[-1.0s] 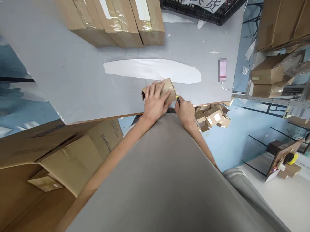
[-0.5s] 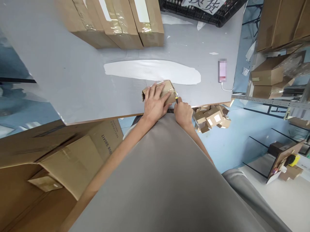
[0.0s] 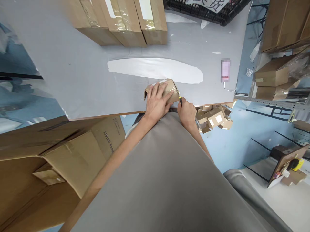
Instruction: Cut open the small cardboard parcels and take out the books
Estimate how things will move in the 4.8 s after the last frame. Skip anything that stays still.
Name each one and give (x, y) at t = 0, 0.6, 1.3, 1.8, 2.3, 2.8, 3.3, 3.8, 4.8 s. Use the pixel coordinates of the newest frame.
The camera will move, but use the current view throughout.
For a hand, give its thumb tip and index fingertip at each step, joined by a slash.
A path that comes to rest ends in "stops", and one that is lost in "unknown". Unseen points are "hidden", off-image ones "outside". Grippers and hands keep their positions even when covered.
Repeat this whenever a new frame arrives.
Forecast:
yellow and black utility knife: (181, 101) (181, 103) (198, 89) (197, 94) stops
left hand: (174, 104)/(175, 92) (172, 103)/(173, 92) (145, 103)/(137, 94) (142, 93)/(142, 96) (158, 86)/(156, 84) (152, 95)/(153, 93) (164, 105)/(163, 106) (163, 104)/(167, 101) (161, 95)/(163, 88)
right hand: (181, 103)/(181, 102) (181, 107)/(180, 106) (197, 92)/(200, 87) (170, 89)/(172, 85) (174, 84)/(172, 85) (182, 88)/(183, 87) (178, 72)/(178, 70) (173, 77)/(170, 74) (179, 97)/(183, 83)

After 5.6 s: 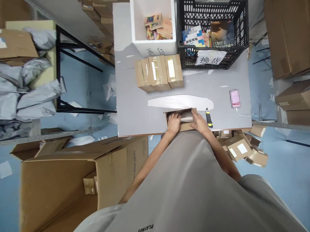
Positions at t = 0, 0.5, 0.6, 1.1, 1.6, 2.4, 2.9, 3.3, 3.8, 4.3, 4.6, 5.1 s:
small cardboard parcel: (183, 120) (189, 118) (192, 114) (192, 114) (192, 114) (192, 114) (192, 114) (192, 114) (192, 114) (192, 114) (192, 114) hidden
black book with 365 on the cover: (184, 117) (175, 116) (174, 115) (175, 119) (173, 126) (169, 129) (164, 125) (164, 121) (170, 110) (174, 110) (172, 111) (171, 111)
white foam wrapping sleeve: (184, 117) (172, 115) (171, 114) (171, 118) (163, 118) (154, 117) (151, 111) stops
left hand: (179, 121)/(182, 120) (169, 117)/(168, 115) (165, 115)/(165, 113) (165, 116)/(166, 119) unknown
right hand: (190, 124)/(191, 111) (187, 117)/(192, 105) (186, 115)/(189, 103) (181, 113)/(180, 109) (176, 108)/(173, 110) (171, 113)/(173, 115) (169, 122)/(180, 116) (165, 126)/(161, 117) (175, 110)/(175, 108) (179, 110)/(178, 108) (179, 111)/(183, 104) (176, 114)/(180, 119)

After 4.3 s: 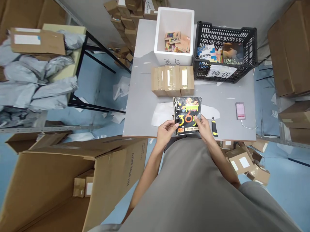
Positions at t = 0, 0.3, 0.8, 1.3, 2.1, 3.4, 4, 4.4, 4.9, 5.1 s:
black book with 365 on the cover: (187, 115) (185, 116) (186, 116) (185, 119) (185, 117) (191, 120) (189, 127) (186, 124) (184, 121) (185, 119)
left hand: (180, 124)/(177, 123) (179, 124)/(177, 123) (191, 132)/(193, 128) (176, 123)/(177, 124) (183, 123)/(181, 119) (185, 124)/(181, 117) (179, 127)/(176, 125) (175, 123)/(172, 117) (175, 121)/(173, 122) (172, 120)/(173, 118)
right hand: (194, 115)/(190, 114) (192, 117)/(194, 110) (191, 119)/(192, 124) (193, 117)/(190, 117) (189, 118)/(186, 115) (192, 121)/(192, 118) (192, 133)/(192, 127) (195, 121)/(194, 110) (199, 117)/(195, 124) (200, 115)/(192, 124)

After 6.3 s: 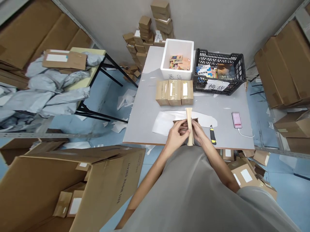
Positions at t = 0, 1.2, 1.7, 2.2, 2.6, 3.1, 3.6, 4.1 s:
black book with 365 on the cover: (190, 126) (175, 128) (186, 125) (189, 126) (186, 132) (191, 126) (209, 67) (203, 72)
left hand: (189, 129)/(188, 120) (176, 120)/(179, 126) (179, 125)/(177, 123) (187, 126)/(180, 120) (178, 126)/(176, 124) (187, 127)/(186, 127) (201, 71)/(198, 67) (161, 119)/(155, 117)
right hand: (189, 118)/(184, 121) (173, 132)/(174, 122) (190, 121)/(190, 117) (190, 121)/(183, 125) (199, 118)/(189, 121) (197, 129)/(195, 123) (220, 69)/(220, 69) (205, 116)/(204, 118)

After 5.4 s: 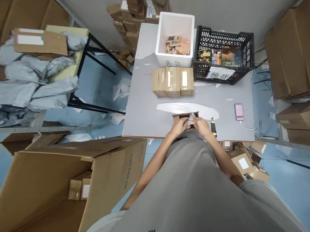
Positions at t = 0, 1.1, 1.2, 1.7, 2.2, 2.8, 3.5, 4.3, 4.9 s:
small cardboard parcel: (186, 120) (188, 123) (188, 124) (200, 146) (220, 183) (276, 196) (262, 193) hidden hidden
white foam wrapping sleeve: (191, 119) (187, 122) (187, 124) (197, 142) (215, 175) (268, 190) (263, 195) hidden hidden
left hand: (187, 123)/(190, 120) (174, 121)/(174, 123) (173, 123)/(174, 125) (189, 143)/(186, 136) (209, 173)/(206, 161) (262, 187)/(260, 174) (248, 180)/(251, 175) (146, 205)/(146, 196) (71, 227)/(71, 217)

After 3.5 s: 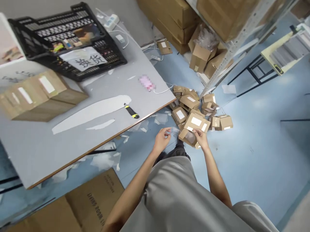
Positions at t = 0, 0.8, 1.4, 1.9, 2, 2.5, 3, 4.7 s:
small taped cardboard parcel: (12, 108) (12, 108) (12, 108) (12, 108) (12, 108) (12, 108) (12, 108) outside
left hand: (169, 136)/(172, 129) outside outside outside outside outside (13, 129)/(9, 122) (19, 115)/(3, 115)
right hand: (193, 129)/(192, 130) outside/(35, 221) outside outside outside outside (2, 146)/(20, 142) (23, 150)/(46, 147)

